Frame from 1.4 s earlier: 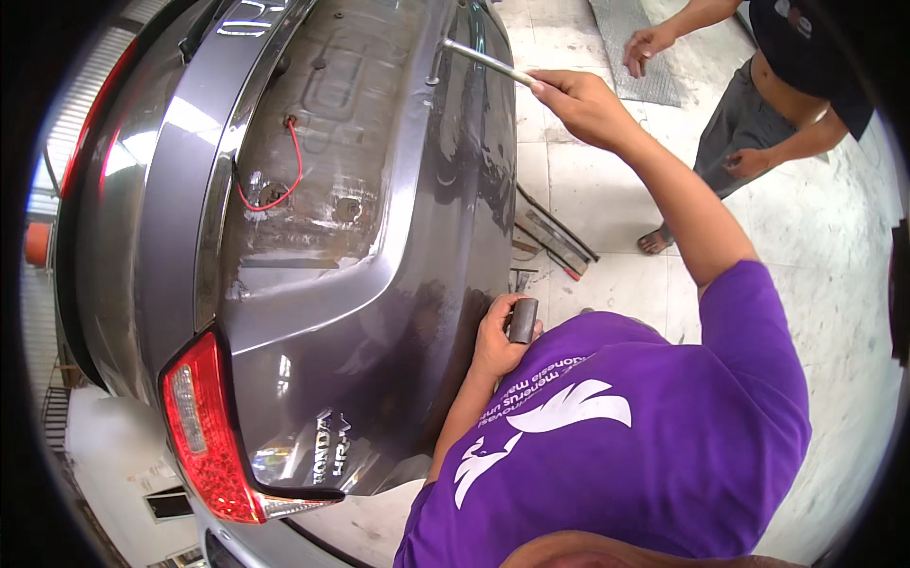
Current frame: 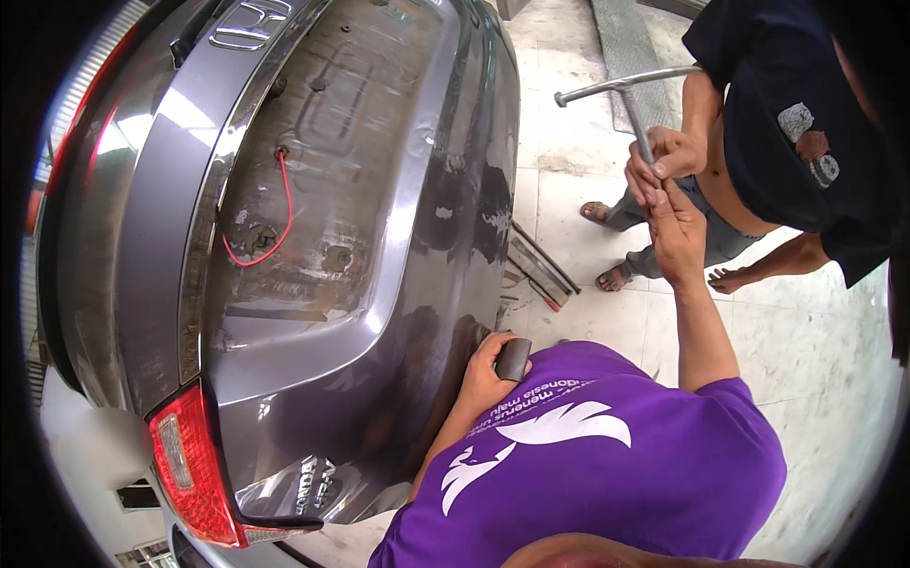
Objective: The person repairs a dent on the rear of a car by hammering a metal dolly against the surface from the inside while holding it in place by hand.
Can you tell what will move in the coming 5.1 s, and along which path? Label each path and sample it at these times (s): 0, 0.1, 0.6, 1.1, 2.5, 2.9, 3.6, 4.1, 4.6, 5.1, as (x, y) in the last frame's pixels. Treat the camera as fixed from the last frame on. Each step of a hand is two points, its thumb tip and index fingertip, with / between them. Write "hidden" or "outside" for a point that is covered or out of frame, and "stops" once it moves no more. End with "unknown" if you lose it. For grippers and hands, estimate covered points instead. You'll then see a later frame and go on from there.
T-shaped metal hammer: (631, 111) (603, 81) (614, 68) (647, 89) (584, 167) stops
right hand: (655, 193)/(643, 169) (663, 176)/(652, 152) (666, 185)/(660, 169) (681, 139)/(668, 133) (671, 297)/(670, 302) (692, 319)/(689, 325) (672, 313)/(669, 319) (671, 318)/(668, 326) (671, 311)/(667, 316) (668, 310)/(666, 314)

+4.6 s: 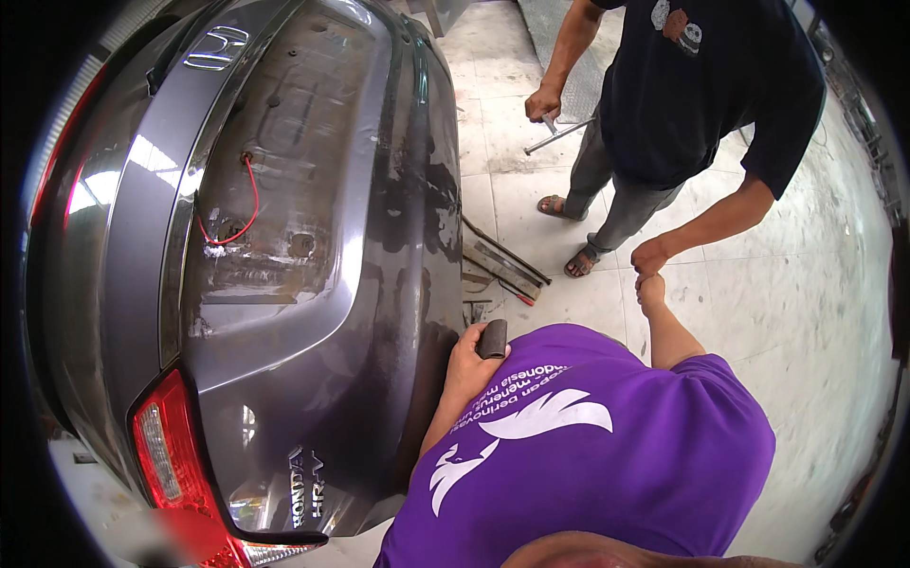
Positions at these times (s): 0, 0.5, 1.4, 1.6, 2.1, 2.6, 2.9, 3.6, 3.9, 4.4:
right hand: (640, 273)/(637, 279) (636, 272)/(636, 277) (597, 309)/(604, 319) (597, 299)/(601, 304) (598, 304)/(602, 311) (598, 304)/(602, 311) (596, 304)/(601, 311) (585, 295)/(590, 289) (562, 212)/(586, 181) (553, 178)/(583, 142)

